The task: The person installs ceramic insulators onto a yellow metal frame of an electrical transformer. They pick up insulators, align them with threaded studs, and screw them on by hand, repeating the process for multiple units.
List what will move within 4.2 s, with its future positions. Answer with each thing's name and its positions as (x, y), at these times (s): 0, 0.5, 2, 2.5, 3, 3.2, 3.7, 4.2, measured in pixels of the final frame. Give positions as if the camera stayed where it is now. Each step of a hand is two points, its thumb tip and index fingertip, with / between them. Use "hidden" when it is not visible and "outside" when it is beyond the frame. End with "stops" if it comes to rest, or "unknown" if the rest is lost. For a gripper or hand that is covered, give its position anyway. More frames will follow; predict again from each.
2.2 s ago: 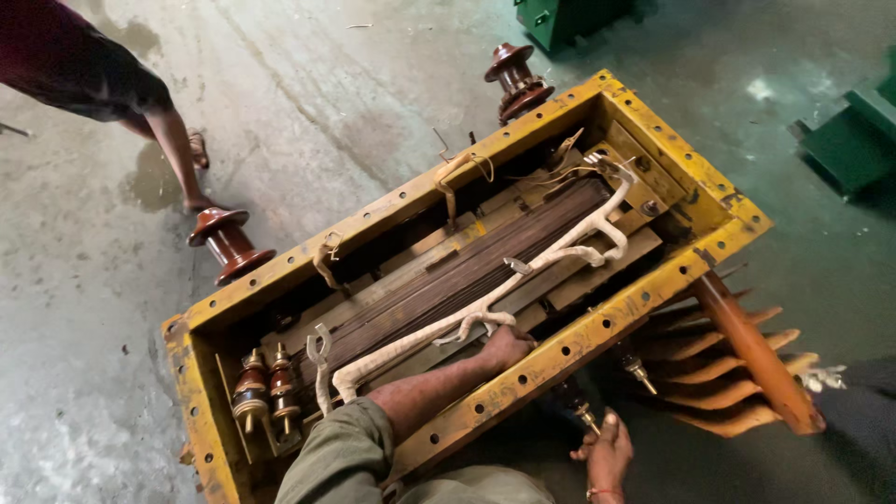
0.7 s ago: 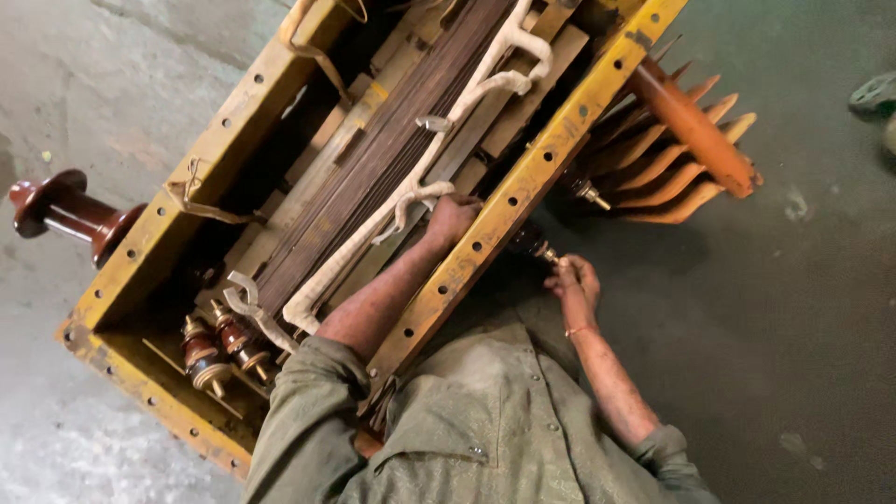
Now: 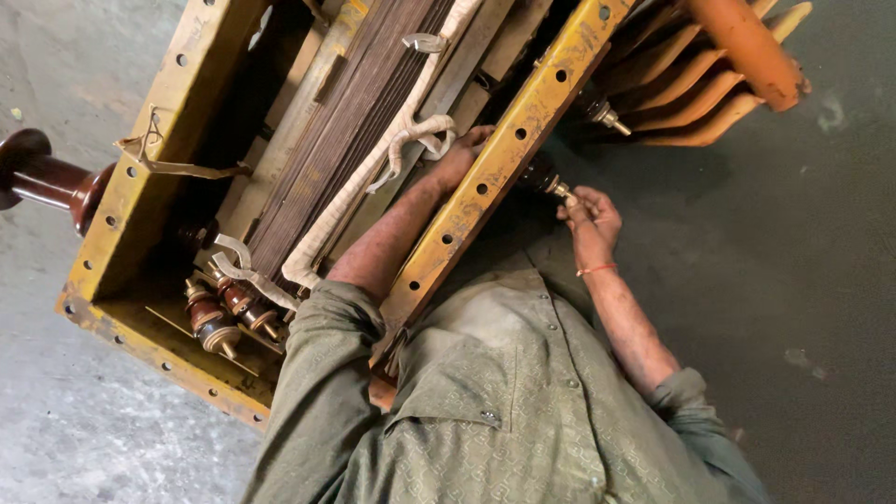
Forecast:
brown ceramic insulator with brass stud: (538, 174) (540, 175) (540, 182) (541, 184) (541, 184) (530, 183) (538, 189) (547, 196)
left hand: (496, 138)/(500, 127) (496, 148)/(502, 129) (495, 151)/(505, 148) (499, 148)/(503, 157) (499, 149)/(505, 161) (486, 147)/(503, 154) (495, 162)/(499, 144) (507, 188)/(511, 167)
right hand: (573, 194)/(574, 191) (592, 186)/(570, 210) (571, 200)/(574, 194) (589, 197)/(567, 224) (570, 203)/(567, 202) (581, 198)/(559, 226) (578, 201)/(559, 221) (580, 207)/(575, 215)

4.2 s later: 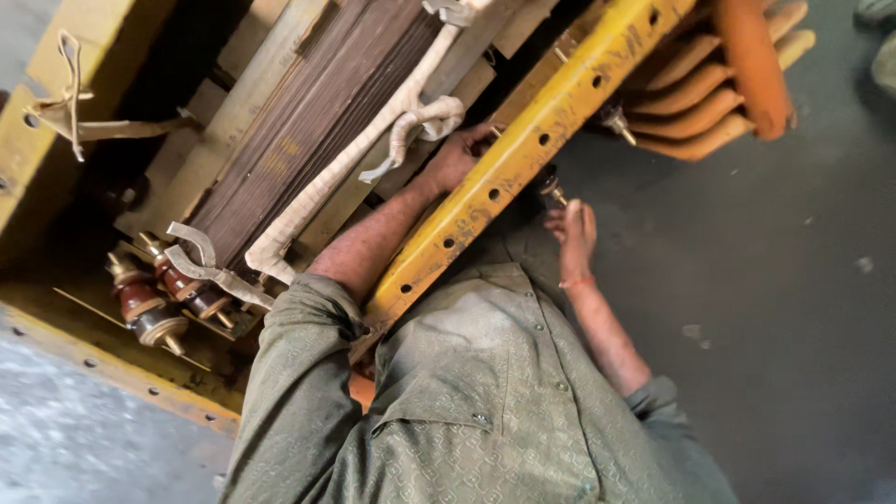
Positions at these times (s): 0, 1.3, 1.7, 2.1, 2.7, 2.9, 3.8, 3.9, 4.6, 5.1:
brown ceramic insulator with brass stud: (545, 179) (568, 138) (568, 134) (575, 139) (579, 132) (578, 133) (552, 105) (549, 99) (549, 104) (558, 103)
left hand: (506, 163)/(513, 138) (533, 117)/(538, 95) (543, 120)/(538, 102) (550, 123)/(549, 98) (572, 111)/(535, 109) (548, 97)/(543, 88) (562, 92)/(549, 102) (563, 92)/(546, 102) (562, 95)/(544, 90) (562, 111)/(559, 86)
right hand: (577, 200)/(566, 202) (616, 154)/(618, 144) (604, 187)/(604, 174) (619, 145)/(621, 134) (617, 190)/(615, 176) (623, 191)/(619, 177) unknown

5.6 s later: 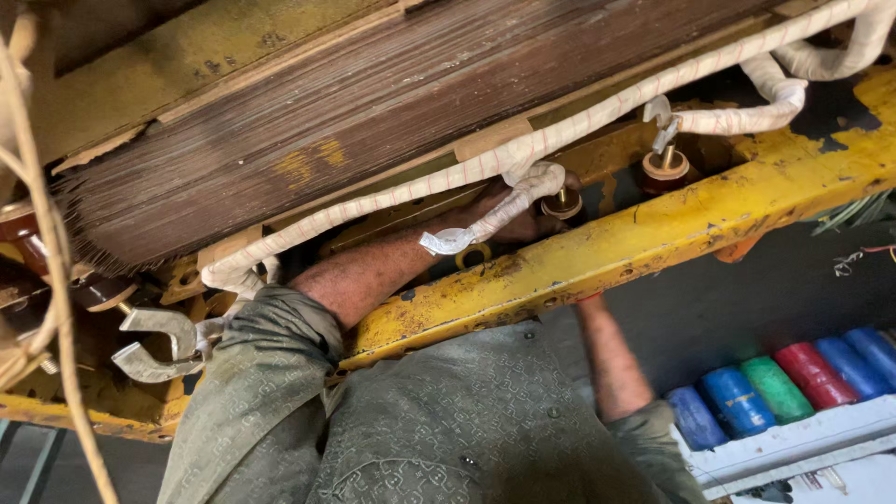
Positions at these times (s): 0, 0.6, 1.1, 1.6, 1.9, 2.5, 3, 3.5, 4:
brown ceramic insulator with brass stud: (561, 206) (554, 213) (560, 210) (557, 205) (535, 205) (528, 199) (509, 197) (522, 196) (527, 213)
left hand: (573, 221)/(577, 193) (565, 224)/(563, 201) (564, 229)/(562, 213) (563, 218)/(563, 202) (547, 207)/(536, 182) (505, 152)/(510, 129) (516, 153)/(524, 150) (540, 169)/(537, 168) (545, 170)/(540, 160)

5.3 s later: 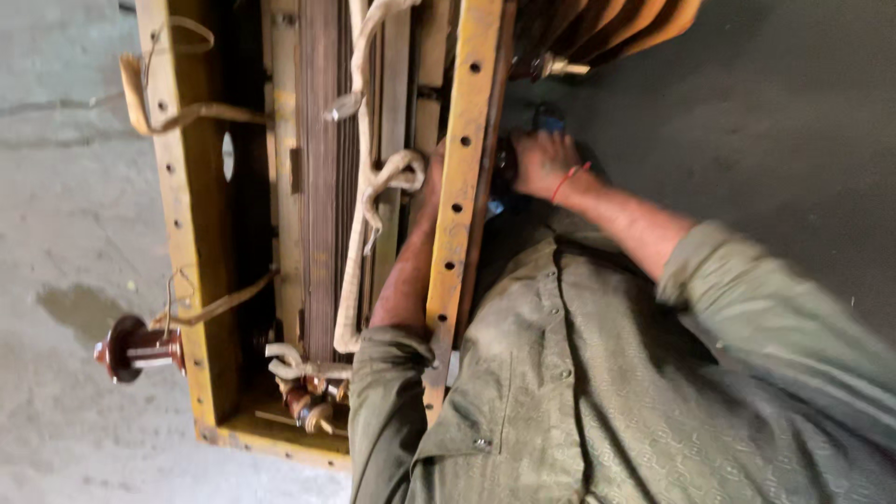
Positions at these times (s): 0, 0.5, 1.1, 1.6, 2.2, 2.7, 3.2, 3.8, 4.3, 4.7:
brown ceramic insulator with brass stud: (504, 161) (494, 157) (483, 148) (464, 153) (438, 154) (425, 151) (457, 180) (483, 189) (361, 225) (361, 225)
left hand: (455, 148)/(471, 141) (453, 136)/(474, 137) (445, 138)/(471, 143) (454, 140)/(473, 149) (450, 143)/(467, 151) (456, 144)/(470, 147) (478, 145)/(483, 148) (490, 164)/(472, 140) (471, 194)/(474, 177) (375, 291)/(365, 271)
right hand: (509, 175)/(514, 141) (506, 173)/(515, 139) (501, 178)/(505, 149) (518, 179)/(518, 158) (516, 176)/(517, 161) (532, 185)/(521, 168) (537, 181)/(532, 164) (676, 200)/(679, 205) (661, 178)/(671, 167) (565, 135)/(572, 122)

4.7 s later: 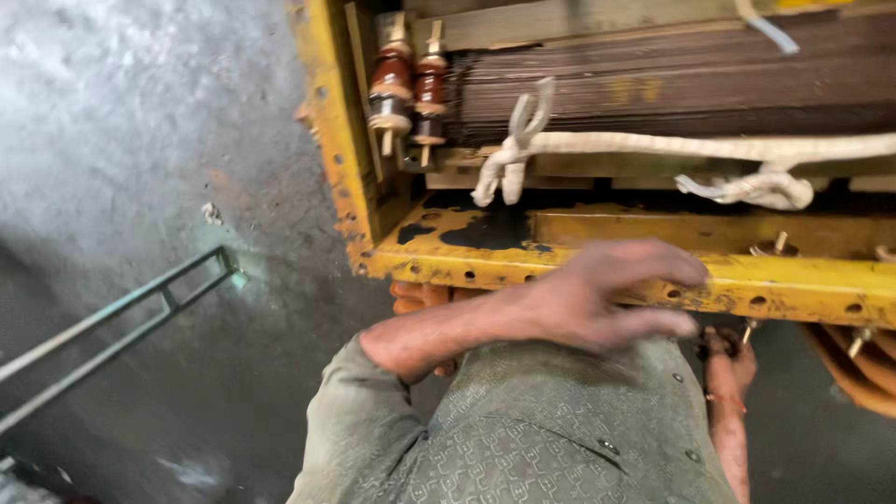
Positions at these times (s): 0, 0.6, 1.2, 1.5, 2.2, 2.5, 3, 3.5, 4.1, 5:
brown ceramic insulator with brass stud: (392, 87) (416, 10) (431, 151) (573, 373) (613, 405) (583, 478) outside (665, 436) (671, 370) (625, 392)
left hand: (671, 333)/(683, 289) (407, 70)/outside (412, 203)/(409, 106) (511, 366)/(583, 353) (662, 426)/(674, 393) outside outside (648, 480)/(634, 353) (527, 451)/(591, 352) (616, 362)/(685, 331)
right hand: (707, 324)/(715, 324) (716, 280)/(720, 284) (722, 272)/(723, 253) (612, 389)/(583, 320) (577, 361)/(614, 331) (598, 403)/(618, 362) (589, 395)/(617, 366) (629, 365)/(661, 346) (631, 368)/(657, 336) (662, 410)/(686, 360)

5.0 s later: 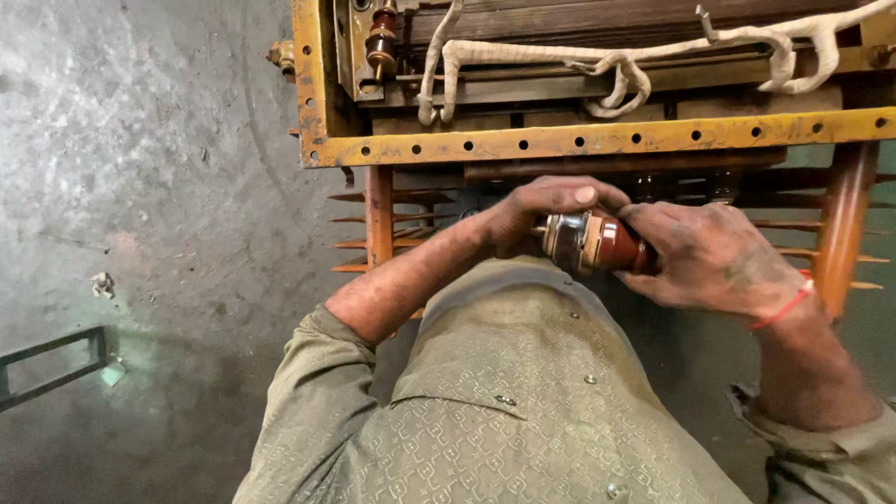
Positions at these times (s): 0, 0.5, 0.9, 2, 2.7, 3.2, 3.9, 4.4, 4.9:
brown ceramic insulator with brass stud: (599, 244) (636, 222) (656, 248) (607, 220) (591, 228) (612, 238) (581, 161) (571, 182) (544, 200)
left hand: (587, 194)/(624, 198) (593, 224)/(647, 182) (601, 244)/(677, 216) (572, 239)/(607, 198) (574, 259)/(618, 231) (610, 260)/(624, 85) (583, 89)/(605, 88) (552, 145)/(571, 128) (522, 144)/(564, 131)
right hand: (630, 272)/(632, 217) (689, 230)/(716, 173) (740, 219)/(672, 181) (694, 190)/(654, 168) (645, 204)/(628, 215) (645, 269)/(581, 248) (621, 165)/(562, 165) (550, 223)/(545, 205) (532, 236)/(534, 213)

